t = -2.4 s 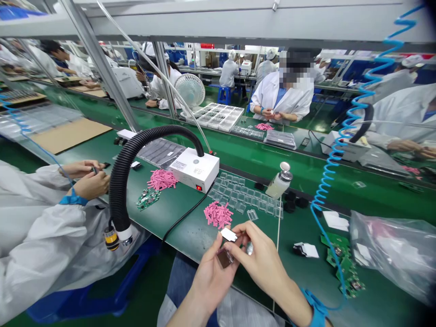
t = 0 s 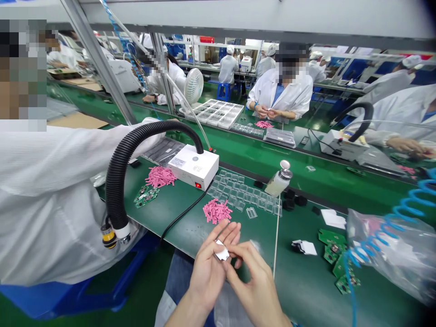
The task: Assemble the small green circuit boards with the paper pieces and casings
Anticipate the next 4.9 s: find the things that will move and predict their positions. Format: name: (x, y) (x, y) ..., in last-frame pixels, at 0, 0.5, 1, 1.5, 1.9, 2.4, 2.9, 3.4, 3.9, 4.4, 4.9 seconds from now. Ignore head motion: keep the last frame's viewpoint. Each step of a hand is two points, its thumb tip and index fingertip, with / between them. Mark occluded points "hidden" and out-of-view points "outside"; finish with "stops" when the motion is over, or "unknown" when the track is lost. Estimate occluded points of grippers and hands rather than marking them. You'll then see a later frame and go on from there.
small white paper piece: (221, 252) (225, 254) (224, 252) (231, 261) (237, 247) (237, 262) (224, 249) (226, 255) (228, 252) hidden hidden
small clear casing with dark screen: (220, 255) (223, 257) (227, 254) (231, 252) (234, 250) (231, 252) (228, 254) (225, 256) (228, 254) hidden hidden
small green circuit board: (346, 282) (346, 282) (346, 282) (346, 282) (346, 282) (346, 282) (346, 282) (363, 289) (383, 285) (232, 254) (234, 256)
left hand: (226, 246)/(228, 221) (229, 237)/(233, 225) (229, 236)/(226, 217) (233, 242)/(230, 220) (234, 248)/(235, 256) (240, 241)/(246, 240) (229, 239)/(228, 240) (229, 240)/(229, 241) (228, 239)/(230, 233) stops
right hand: (230, 262)/(223, 253) (232, 261)/(226, 253) (230, 261)/(226, 248) (227, 258)/(230, 260) (239, 250)/(236, 248) (236, 264)/(241, 254) (343, 272)/(358, 276) (370, 303)/(375, 313) (381, 305)/(382, 305) (241, 270)/(238, 264) (242, 271)/(241, 266)

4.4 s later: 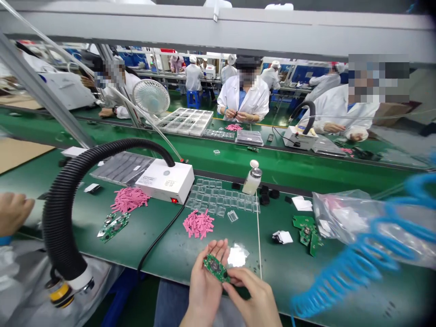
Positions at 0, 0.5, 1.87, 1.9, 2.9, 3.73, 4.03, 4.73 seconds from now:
small green circuit board: (216, 268) (218, 270) (223, 275) (223, 275) (233, 280) (231, 276) (229, 271) (240, 272)
left hand: (211, 247)/(214, 243) (212, 249)/(214, 246) (210, 249)/(220, 238) (209, 249)/(219, 238) (224, 262)/(233, 247) (229, 272)/(229, 286) (227, 267)/(228, 282) (231, 262)/(229, 279)
right hand: (227, 283)/(224, 276) (228, 284)/(226, 278) (230, 279)/(225, 271) (229, 281)/(226, 271) (230, 267)/(230, 280) (234, 267)/(232, 280) (233, 263)/(230, 274) (232, 279)/(235, 272)

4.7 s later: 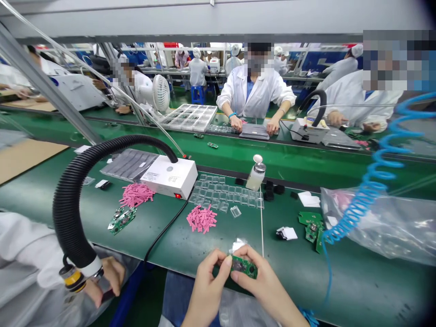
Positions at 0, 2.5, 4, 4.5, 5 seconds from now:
small green circuit board: (240, 266) (253, 144) stops
right hand: (232, 273)/(235, 266) (276, 184)/(279, 188) (272, 197)/(265, 187) (271, 195)/(265, 185) (235, 269)/(216, 233)

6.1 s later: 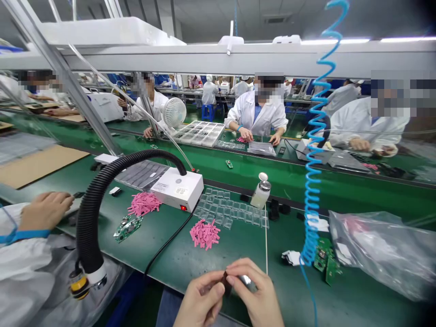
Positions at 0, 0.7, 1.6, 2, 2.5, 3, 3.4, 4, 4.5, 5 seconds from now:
dark square glass screen: (225, 282) (227, 287) (225, 287) (213, 279) (225, 289) (231, 296) (235, 283) (219, 286) (223, 289) (223, 288)
left hand: (223, 281)/(231, 277) (227, 291)/(234, 283) (221, 281)/(233, 281) (208, 271)/(222, 274) (233, 297)/(233, 290) (233, 309)/(226, 299) (227, 300)/(226, 268) (215, 291)/(222, 278) (226, 302)/(228, 285) (228, 303)/(229, 286)
right hand: (229, 276)/(226, 280) (232, 278)/(229, 284) (235, 288)/(239, 298) (244, 272)/(246, 274) (228, 293)/(226, 279) (229, 303)/(229, 291) (239, 295)/(237, 278) (225, 305)/(227, 284) (231, 282)/(228, 286) (233, 284)/(228, 288)

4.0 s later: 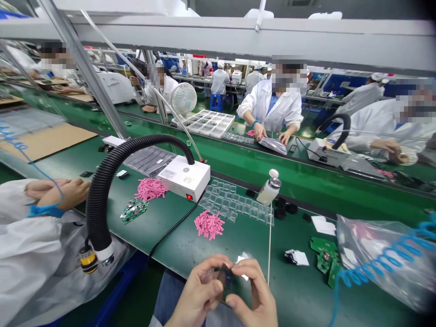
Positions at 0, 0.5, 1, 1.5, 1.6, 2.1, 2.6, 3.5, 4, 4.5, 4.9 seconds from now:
dark square glass screen: (225, 277) (229, 280) (229, 279) (227, 278) (228, 279) (229, 281) (231, 283) (216, 278) (153, 294) (129, 323) (119, 290)
left hand: (223, 282)/(229, 269) (232, 293)/(232, 276) (234, 294)/(234, 277) (228, 286)/(231, 272) (230, 289)/(232, 276) (232, 292)/(233, 278) (231, 294)/(234, 280) (211, 274)/(221, 265) (142, 294)/(160, 272) outside/(142, 288) (105, 293)/(118, 278)
right hand: (231, 296)/(233, 275) (237, 274)/(233, 277) (239, 276)/(234, 279) (238, 277)/(236, 282) (237, 276)/(234, 278) (238, 276)/(235, 279) (240, 280)/(239, 287) (245, 270)/(247, 272) (245, 257)/(247, 251) (244, 258)/(246, 254) (244, 259)/(246, 255)

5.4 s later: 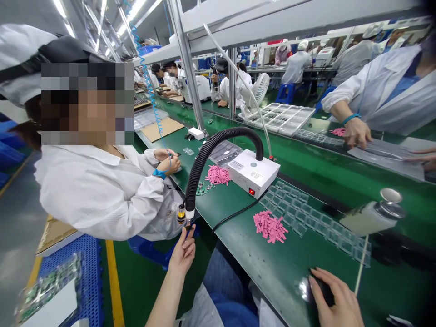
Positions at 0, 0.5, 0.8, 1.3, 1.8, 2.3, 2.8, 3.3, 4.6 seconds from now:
dark square glass screen: (189, 227) (215, 254) (222, 264) (185, 227) (186, 225) (189, 226) (191, 222) (191, 220) (286, 296)
left hand: (186, 229)/(189, 226) (207, 247)/(220, 241) (211, 256)/(231, 247) (188, 236)/(185, 227) (190, 234)/(183, 222) (186, 227)/(190, 226) (187, 222)/(190, 220) (187, 216)/(190, 214) (281, 284)/(294, 273)
right hand: (311, 278)/(312, 276) (311, 278)/(312, 276) (311, 279)/(312, 276) (311, 278)/(311, 276) (311, 279)/(310, 276) (311, 279)/(311, 278) (311, 279)/(311, 277) (311, 280)/(311, 278) (292, 307)/(291, 282)

